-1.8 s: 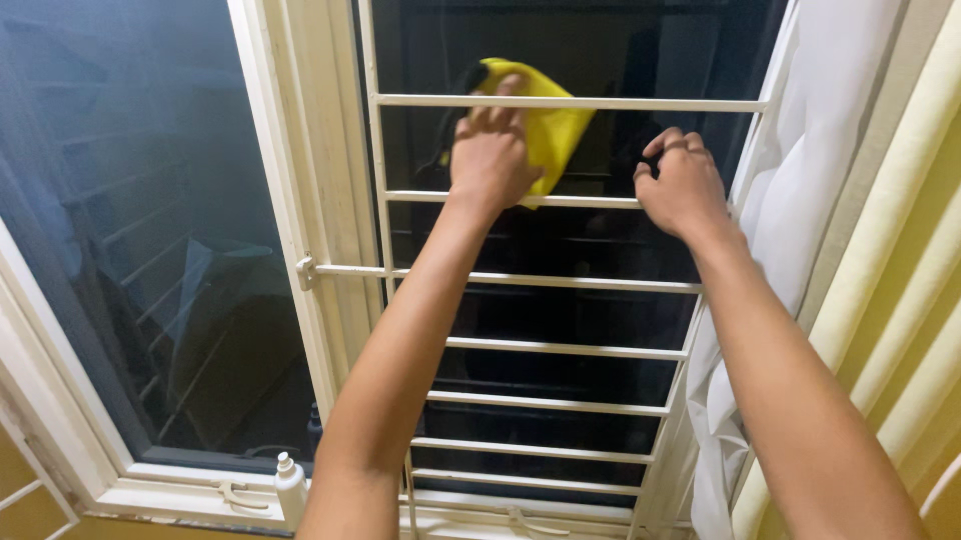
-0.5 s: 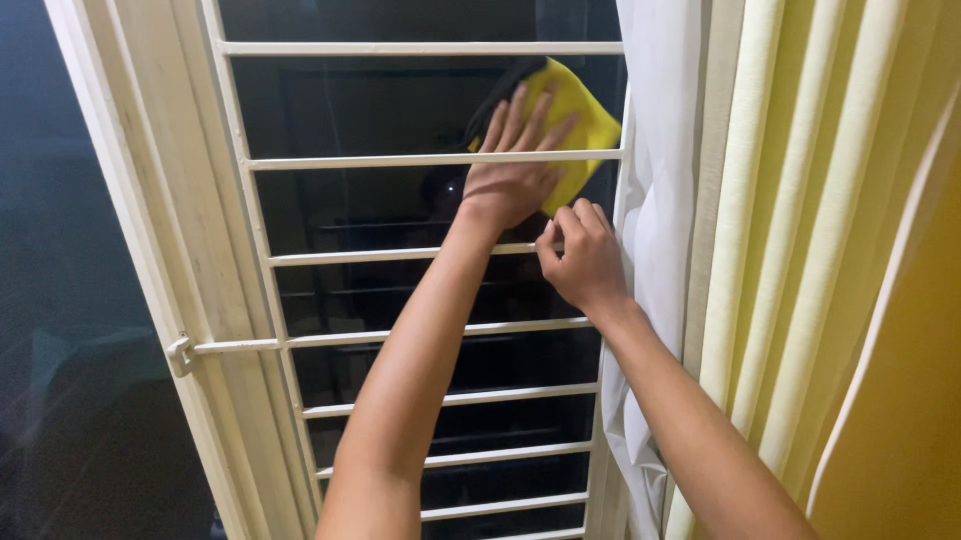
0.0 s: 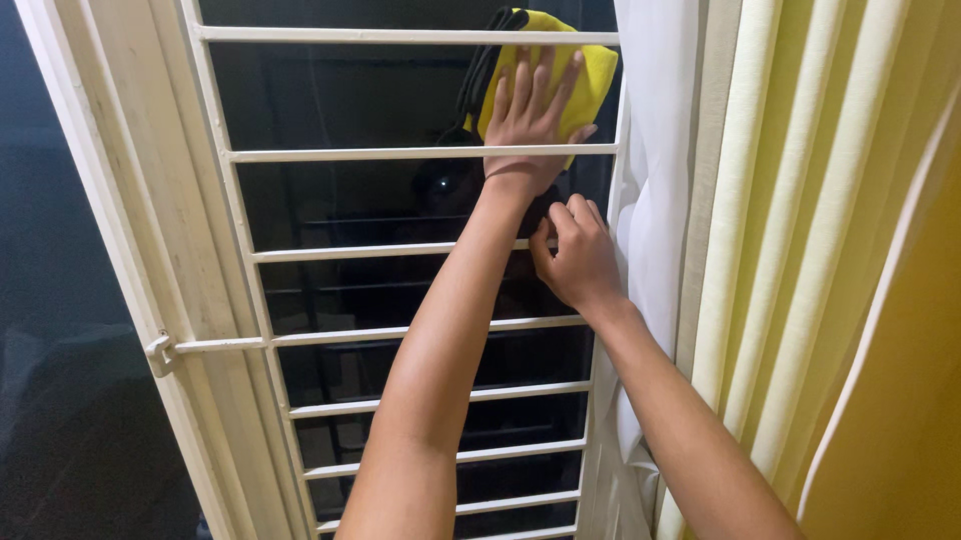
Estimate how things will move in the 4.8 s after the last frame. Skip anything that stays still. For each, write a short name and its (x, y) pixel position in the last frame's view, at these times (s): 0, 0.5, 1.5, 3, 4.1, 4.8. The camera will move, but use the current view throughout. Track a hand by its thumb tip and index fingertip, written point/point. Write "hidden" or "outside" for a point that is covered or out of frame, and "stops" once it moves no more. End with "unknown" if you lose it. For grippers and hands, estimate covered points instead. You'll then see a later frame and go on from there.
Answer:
yellow cleaning cloth: (541, 78) (538, 177) (528, 188) (553, 210) (506, 197) (501, 245)
left hand: (590, 130)/(578, 61) (556, 216)/(579, 197) (521, 218)/(558, 181) (547, 214)/(521, 199) (515, 225)/(508, 191) (509, 288)/(515, 236)
right hand: (542, 225)/(554, 234) (546, 236)/(556, 242) (542, 249)/(554, 255) (566, 265)/(562, 259) (507, 306)/(521, 238) (518, 314)/(528, 283)

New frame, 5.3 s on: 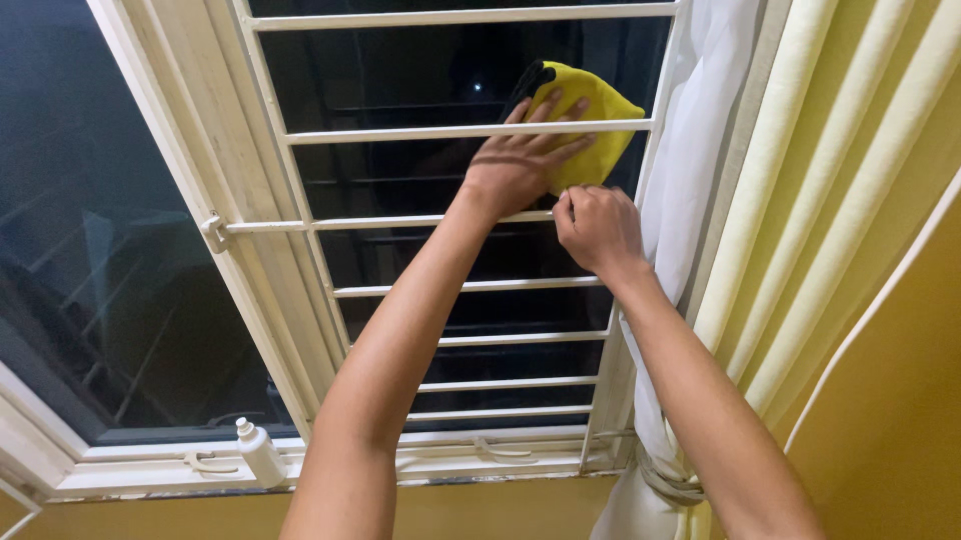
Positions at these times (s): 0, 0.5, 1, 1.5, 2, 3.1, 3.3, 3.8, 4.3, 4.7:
yellow cleaning cloth: (571, 129) (587, 103) (559, 93) (487, 102) (483, 114) (362, 104) (358, 149) (383, 114) (327, 52) (355, 84)
left hand: (564, 182)/(596, 134) (579, 149)/(612, 118) (557, 144)/(590, 112) (507, 155)/(526, 111) (481, 165)/(505, 121) (454, 155)/(374, 94) (445, 174)/(366, 129) (452, 141)/(420, 66) (377, 63)/(293, 21) (412, 104)/(352, 38)
right hand: (565, 198)/(571, 212) (565, 201)/(572, 224) (569, 200)/(575, 219) (565, 187)/(591, 124) (563, 196)/(580, 114) (550, 201)/(548, 143) (538, 196)/(526, 147) (522, 190)/(513, 141) (520, 187)/(513, 144) (518, 188)/(512, 152)

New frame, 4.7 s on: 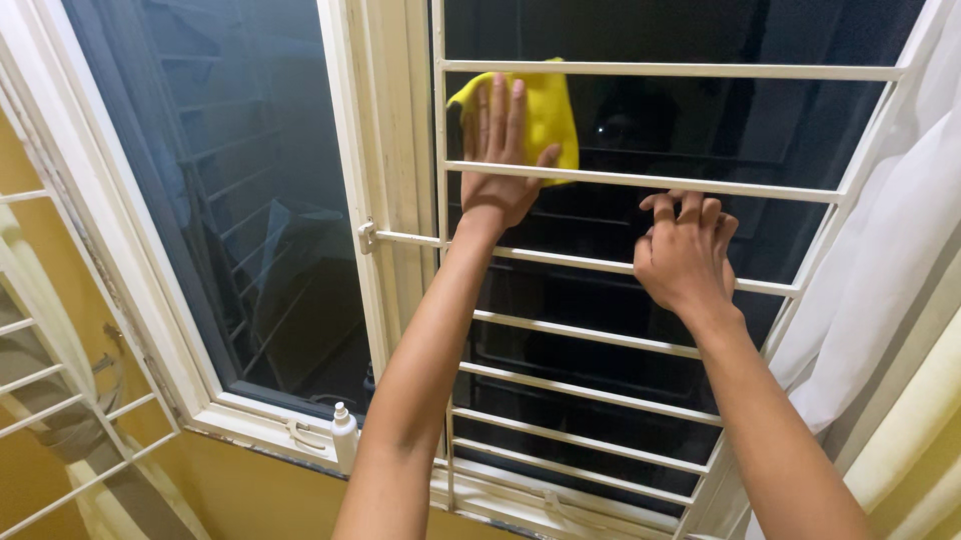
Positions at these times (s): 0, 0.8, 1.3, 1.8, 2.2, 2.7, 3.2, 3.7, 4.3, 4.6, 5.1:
yellow cleaning cloth: (514, 123) (534, 120) (570, 185) (506, 182) (549, 119) (539, 108) (619, 188) (626, 97) (577, 116) (726, 117) (702, 90)
left hand: (560, 147)/(520, 84) (584, 145)/(556, 80) (589, 220)/(598, 153) (546, 192)/(484, 166) (601, 153)/(583, 88) (599, 133)/(550, 73) (626, 219)/(664, 176) (659, 132)/(669, 75) (617, 157)/(599, 91) (747, 175)/(782, 111) (751, 130)/(745, 64)
right hand: (650, 241)/(650, 204) (665, 244)/(647, 236) (639, 239)/(653, 187) (639, 238)/(645, 205) (645, 239)/(653, 200) (664, 240)/(662, 210) (676, 237)/(677, 211) (665, 244)/(678, 250) (710, 245)/(727, 258) (719, 252)/(738, 271) (728, 252)/(745, 273)

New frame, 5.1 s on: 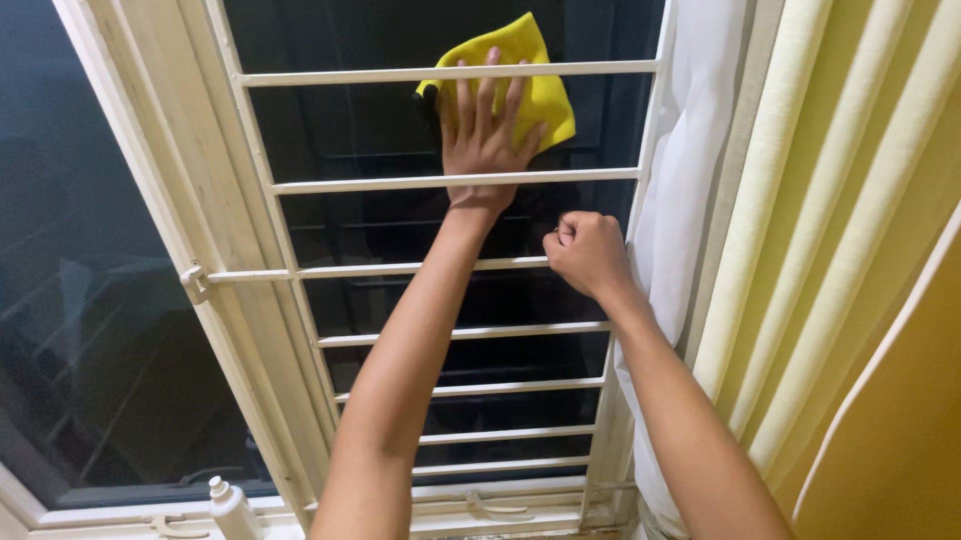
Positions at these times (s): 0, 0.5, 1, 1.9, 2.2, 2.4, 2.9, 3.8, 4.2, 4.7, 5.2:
yellow cleaning cloth: (499, 90) (571, 159) (536, 197) (364, 221) (349, 234) (357, 255) (348, 265) (353, 179) (426, 233) (394, 188) (366, 214)
left hand: (548, 122)/(526, 64) (576, 188)/(605, 156) (562, 266)/(552, 214) (437, 223)/(350, 199) (390, 214)/(310, 217) (388, 221)/(317, 241) (369, 223)/(306, 257) (415, 186)/(361, 149) (448, 264)/(463, 216) (440, 206)/(411, 163) (411, 222)/(369, 183)
right hand: (555, 233)/(572, 249) (555, 271)/(568, 280) (524, 277)/(540, 215) (502, 297)/(496, 234) (501, 295)/(486, 253) (494, 295)/(483, 260) (487, 297)/(486, 265) (492, 289)/(491, 266) (497, 290)/(497, 272) (493, 288)/(507, 263) (503, 278)/(515, 281)

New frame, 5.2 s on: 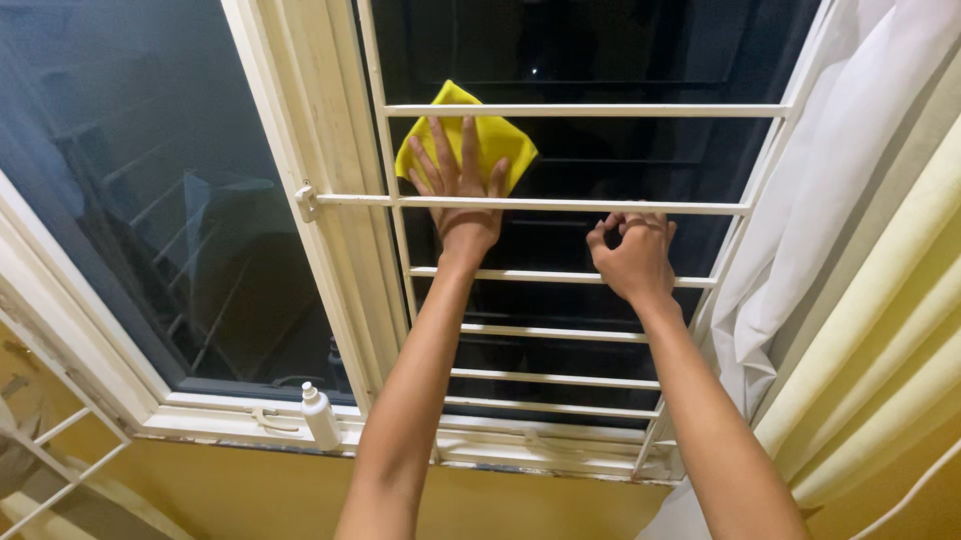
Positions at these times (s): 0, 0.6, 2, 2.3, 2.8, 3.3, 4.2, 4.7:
yellow cleaning cloth: (464, 147) (468, 178) (479, 171) (478, 169) (478, 173) (477, 178) (479, 127) (484, 158)
left hand: (507, 159)/(472, 114) (508, 210)/(484, 149) (522, 202)/(483, 147) (521, 200)/(484, 148) (520, 201)/(483, 150) (521, 208)/(485, 157) (526, 164)/(496, 113) (501, 198)/(506, 147)
right hand: (596, 229)/(608, 233) (591, 229)/(618, 254) (591, 247)/(615, 269) (592, 254)/(616, 272) (601, 243)/(623, 273) (638, 221)/(653, 244) (634, 218)/(645, 252) (630, 218)/(634, 250)

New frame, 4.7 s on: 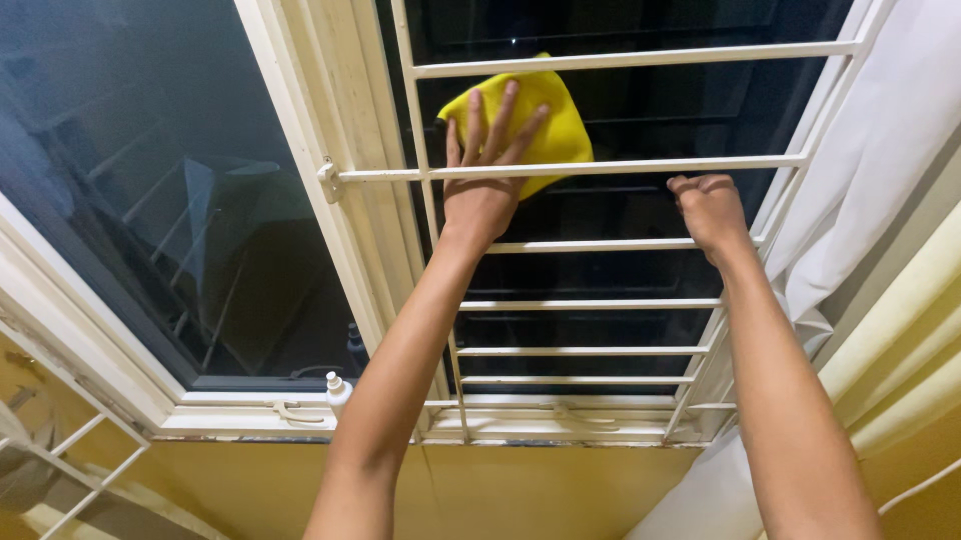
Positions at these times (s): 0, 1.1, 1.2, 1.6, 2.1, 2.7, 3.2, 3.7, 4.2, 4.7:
yellow cleaning cloth: (517, 127) (617, 82) (656, 135) (574, 165) (661, 137) (708, 54) (685, 163) (738, 175) (718, 82) (737, 153)
left hand: (535, 169)/(542, 113) (646, 137)/(644, 72) (662, 185)/(696, 129) (583, 208)/(601, 151) (674, 191)/(704, 126) (748, 100)/(747, 34) (679, 215)/(724, 164) (735, 210)/(779, 171) (718, 129)/(742, 77) (731, 180)/(775, 144)
right hand: (673, 180)/(678, 214) (686, 212)/(700, 229) (690, 215)/(706, 230) (700, 220)/(710, 229) (702, 216)/(705, 221) (720, 224)/(741, 198) (732, 232)/(738, 206) (731, 231)/(747, 195) (730, 227)/(739, 197) (732, 223)/(735, 218)

